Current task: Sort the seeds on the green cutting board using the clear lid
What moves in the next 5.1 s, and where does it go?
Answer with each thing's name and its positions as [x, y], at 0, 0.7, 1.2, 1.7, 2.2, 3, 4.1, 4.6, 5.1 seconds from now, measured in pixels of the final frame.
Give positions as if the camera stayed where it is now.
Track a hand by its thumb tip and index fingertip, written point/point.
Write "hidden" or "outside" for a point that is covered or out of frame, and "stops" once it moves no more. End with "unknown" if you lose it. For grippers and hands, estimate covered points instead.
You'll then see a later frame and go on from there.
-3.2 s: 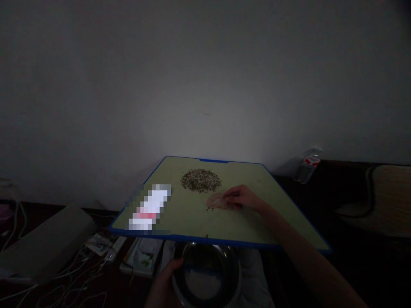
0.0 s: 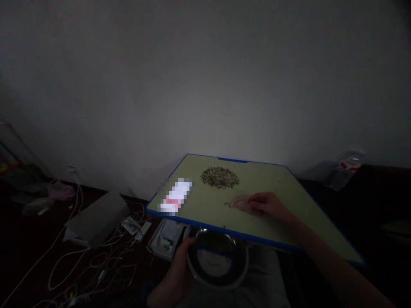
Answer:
clear plastic lid: [241, 203] [230, 220] [240, 188] [227, 226] [244, 201] [241, 205] [244, 203] [237, 197] [235, 196]
stainless steel bowl: [218, 258] [218, 260] [218, 262] [216, 263] stops
left hand: [198, 237]/[206, 243] [197, 241]/[205, 247] [196, 243]/[204, 249] [197, 245]/[203, 252] [194, 254]/[197, 260] [197, 259]/[205, 262] [199, 251]/[203, 256] stops
right hand: [250, 204]/[248, 204] [243, 222]/[239, 222] [248, 190]/[248, 192] [239, 225]/[238, 226] [253, 201]/[251, 201] [253, 207]/[251, 207] [252, 203]/[252, 207] [247, 197]/[245, 201] [245, 198]/[243, 201]

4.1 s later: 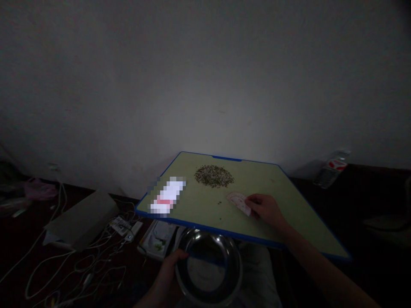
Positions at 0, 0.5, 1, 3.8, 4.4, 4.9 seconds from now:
clear plastic lid: [238, 202] [231, 196] [229, 196] hidden hidden hidden
stainless steel bowl: [209, 266] [209, 266] [209, 266] [203, 262] [205, 260] [207, 258]
stainless steel bowl: hidden hidden hidden [331, 304] [291, 217] [273, 180]
left hand: [192, 252]/[196, 258] [192, 252]/[196, 258] [192, 251]/[199, 257] [186, 252]/[187, 254] unknown
right hand: [246, 202]/[246, 206] [241, 196]/[239, 200] [239, 197]/[237, 200] [355, 286]/[345, 288] unknown

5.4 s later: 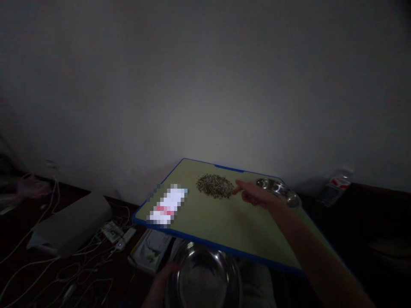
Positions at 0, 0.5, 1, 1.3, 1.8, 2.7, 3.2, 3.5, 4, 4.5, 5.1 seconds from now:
clear plastic lid: [233, 190] [235, 200] [222, 203] [229, 199] [224, 193] [218, 193] [212, 201] [213, 201] [222, 195] [220, 192] [215, 194]
stainless steel bowl: [204, 277] [205, 279] [206, 286] [204, 289] [205, 290] [205, 289] [200, 287] stops
left hand: [177, 261]/[180, 262] [180, 248]/[186, 248] [182, 269]/[185, 265] [182, 273]/[186, 271] [181, 273]/[180, 277] [184, 270]/[187, 274] [183, 264]/[186, 272] [184, 263]/[188, 271] [182, 265]/[188, 268] [181, 263]/[186, 271] [178, 262]/[184, 263]
right hand: [236, 186]/[234, 196] [248, 198]/[246, 199] [231, 205]/[231, 203] [237, 200]/[237, 199] [228, 194]/[229, 193] [223, 195]/[223, 194] [220, 203]/[220, 201] [220, 202]/[219, 201] [227, 196]/[226, 194] [226, 193]/[226, 192] [222, 197]/[222, 195]

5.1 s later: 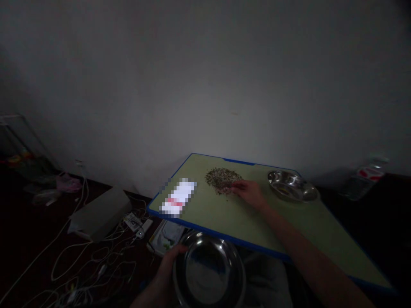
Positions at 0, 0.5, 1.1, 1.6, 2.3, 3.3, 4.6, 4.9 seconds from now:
clear plastic lid: [224, 187] [224, 190] [222, 189] [222, 190] [219, 192] [217, 195] [231, 220] [220, 224]
left hand: [190, 248]/[195, 250] [190, 249]/[193, 252] [195, 250]/[198, 256] [195, 249]/[200, 256] [195, 250]/[199, 258] [195, 249]/[199, 257] [191, 248]/[196, 256] [191, 248]/[197, 253]
right hand: [232, 189]/[231, 187] [230, 191]/[230, 189] [229, 192]/[228, 190] [229, 191]/[229, 190] [226, 193]/[225, 191] [225, 195]/[224, 193] [240, 222]/[240, 222] [230, 227]/[229, 226]

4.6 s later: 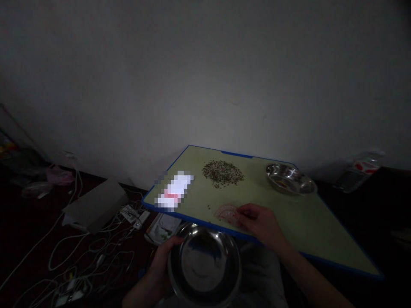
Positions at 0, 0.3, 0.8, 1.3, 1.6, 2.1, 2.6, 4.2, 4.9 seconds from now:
clear plastic lid: [227, 213] [217, 217] [216, 205] [213, 212] [224, 186] [227, 178] [232, 174] [225, 179] [223, 180]
stainless steel bowl: [205, 262] [204, 262] [202, 262] [201, 262] [205, 264] [209, 261] [210, 262] hidden [217, 264]
right hand: [237, 215]/[237, 215] [227, 220]/[226, 218] [226, 206]/[226, 205] [224, 212]/[223, 210] [231, 190]/[232, 189] [231, 180]/[232, 180] [238, 175]/[237, 173] [231, 181]/[230, 179] [231, 182]/[229, 180]

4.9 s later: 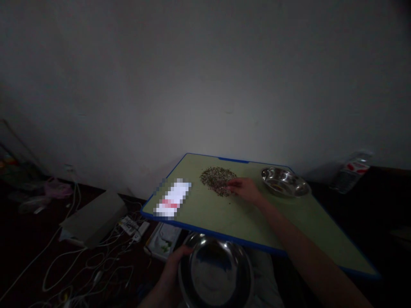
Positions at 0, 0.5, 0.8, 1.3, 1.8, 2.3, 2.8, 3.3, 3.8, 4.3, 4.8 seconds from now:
clear plastic lid: [221, 187] [221, 188] [219, 191] [218, 192] [219, 193] [218, 194] [219, 193] [218, 195] [221, 192] [235, 195] [235, 200]
right hand: [228, 188]/[227, 186] [228, 189]/[226, 187] [227, 191]/[225, 190] [226, 193]/[225, 192] [226, 193]/[225, 192] [226, 194]/[226, 192] [226, 194]/[227, 192] [226, 196]/[225, 194] [229, 193]/[229, 191] [244, 198]/[243, 196] [244, 202]/[243, 199]

